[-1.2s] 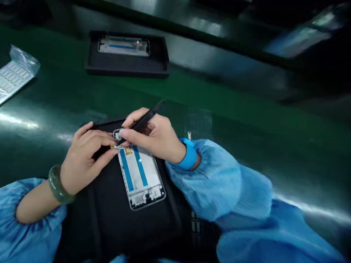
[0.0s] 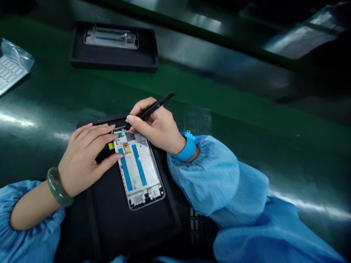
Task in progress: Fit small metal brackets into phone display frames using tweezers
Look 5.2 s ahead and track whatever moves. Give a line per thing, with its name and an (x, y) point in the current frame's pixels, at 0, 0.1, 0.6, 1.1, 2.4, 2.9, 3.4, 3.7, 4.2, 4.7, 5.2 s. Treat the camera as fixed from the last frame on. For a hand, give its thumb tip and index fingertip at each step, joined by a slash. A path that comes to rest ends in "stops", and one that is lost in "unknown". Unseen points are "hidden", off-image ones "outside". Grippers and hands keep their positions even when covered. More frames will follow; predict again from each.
black tweezers: (150, 110) (150, 111) (149, 111) (148, 111) (154, 110) (147, 116) (146, 115) (144, 119) (142, 116) (140, 118) (136, 115)
left hand: (119, 155)/(118, 137) (119, 155)/(118, 136) (118, 154)/(119, 136) (119, 154)/(119, 136) (119, 152)/(124, 133) stops
right hand: (126, 120)/(133, 115) (126, 120)/(132, 115) (125, 120)/(131, 116) (126, 119)/(132, 116) (131, 114)/(134, 109) (128, 121)/(127, 117) (127, 119)/(126, 117) (126, 122)/(124, 119) (125, 121)/(124, 116) (123, 123)/(123, 118) (120, 121)/(118, 114)

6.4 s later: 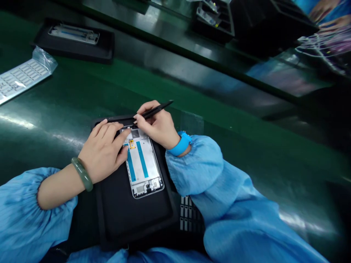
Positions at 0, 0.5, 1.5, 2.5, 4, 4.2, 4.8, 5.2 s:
black tweezers: (151, 113) (149, 118) (147, 117) (145, 117) (142, 113) (139, 114) (143, 116) (198, 90)
black tray with phone frame: (137, 181) (137, 181) (137, 181) (137, 181) (137, 181) (137, 181) (135, 182) (160, 80)
left hand: (126, 147)/(130, 130) (131, 152)/(130, 130) (129, 152)/(130, 129) (129, 152)/(130, 130) (128, 150)/(129, 131) (127, 149)/(128, 132) (123, 145)/(124, 131) (103, 125)/(102, 112)
right hand: (135, 116)/(137, 113) (133, 120)/(134, 119) (132, 119)/(133, 118) (129, 120)/(130, 118) (129, 119)/(130, 118) (129, 120)/(128, 119) (137, 116)/(138, 114) (192, 93)/(196, 95)

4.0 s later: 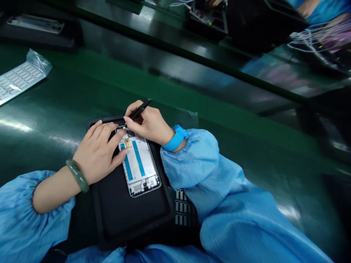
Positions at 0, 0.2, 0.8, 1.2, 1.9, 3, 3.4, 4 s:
black tweezers: (138, 113) (134, 114) (139, 115) (193, 88) (264, 109) (211, 127) stops
black tray with phone frame: (132, 180) (132, 180) (133, 181) (155, 80) (178, 66) stops
left hand: (125, 150)/(126, 131) (124, 149)/(125, 132) (120, 145)/(121, 131) (100, 126)/(98, 113) (103, 133)/(103, 121) (187, 134)/(185, 123) (188, 141)/(187, 124) (188, 139)/(186, 127)
right hand: (125, 119)/(126, 118) (125, 120)/(124, 119) (133, 116)/(134, 113) (187, 91)/(191, 93) (256, 97)/(226, 107) (198, 123)/(199, 124) (198, 123)/(200, 125) (200, 125)/(201, 125)

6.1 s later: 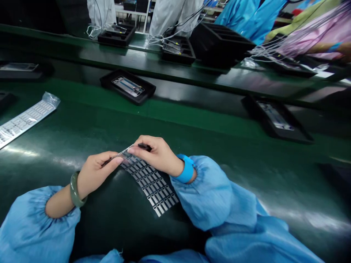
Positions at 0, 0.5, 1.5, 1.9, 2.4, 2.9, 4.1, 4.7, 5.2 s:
black tweezers: (144, 147) (143, 147) (139, 151) (143, 152) (135, 163) (132, 162) (216, 122) (253, 128) (200, 117)
black tray with phone frame: (276, 118) (276, 118) (276, 118) (276, 118) (276, 118) (276, 118) (276, 118) (245, 110) (208, 106)
clear sheet of metal brackets: (148, 181) (137, 189) (138, 188) (142, 190) (143, 199) (144, 203) (151, 198) (153, 197) (168, 200)
left hand: (123, 159)/(125, 159) (120, 161)/(123, 161) (117, 162)/(123, 159) (116, 160)/(126, 165) (121, 162)/(117, 169) (123, 171)/(116, 166) (131, 173)/(127, 141) (143, 174)/(139, 144) (164, 176)/(162, 149)
right hand: (128, 150)/(132, 152) (125, 155)/(129, 152) (123, 161)/(123, 157) (129, 164)/(126, 160) (123, 170)/(120, 166) (121, 168)/(119, 162) (206, 122)/(208, 117) (251, 134)/(253, 125) (201, 118)/(199, 112)

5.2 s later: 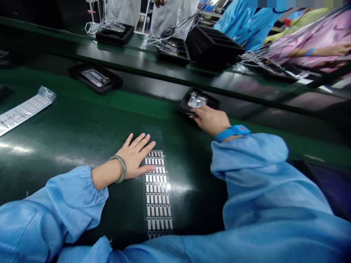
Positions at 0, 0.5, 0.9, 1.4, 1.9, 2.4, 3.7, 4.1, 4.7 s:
black tweezers: (192, 115) (169, 122) (131, 133) (120, 134) (121, 134) (119, 137) stops
black tray with phone frame: (199, 104) (102, 143) (101, 181) (105, 188) (108, 189) stops
clear sheet of metal brackets: (157, 188) (147, 147) stops
small metal bracket: hidden hidden (111, 153) (98, 137) (99, 139) (97, 143) stops
left hand: (155, 168)/(155, 143) (85, 126)/(83, 114) (89, 138)/(88, 127) (94, 143)/(95, 135) (96, 145)/(98, 141) (96, 148)/(96, 147) (92, 159)/(96, 152) unknown
right hand: (192, 116)/(191, 111) (105, 179)/(108, 178) (135, 111)/(117, 128) (111, 134)/(115, 132) (110, 133)/(119, 132) (105, 138)/(114, 136) (103, 137)/(112, 136) stops

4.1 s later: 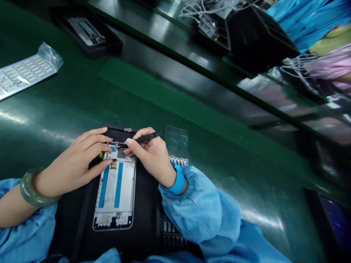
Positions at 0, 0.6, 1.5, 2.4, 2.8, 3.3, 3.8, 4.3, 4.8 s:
black tweezers: (143, 139) (143, 139) (143, 138) (146, 134) (142, 138) (139, 139) (140, 140) (138, 142) (134, 148)
right hand: (126, 139)/(134, 139) (125, 142)/(133, 139) (127, 141)/(132, 139) (129, 135)/(133, 132) (127, 140)/(130, 138) (124, 141)/(125, 138) (124, 142)/(124, 138) (124, 143)/(123, 138) (121, 147)/(120, 145)

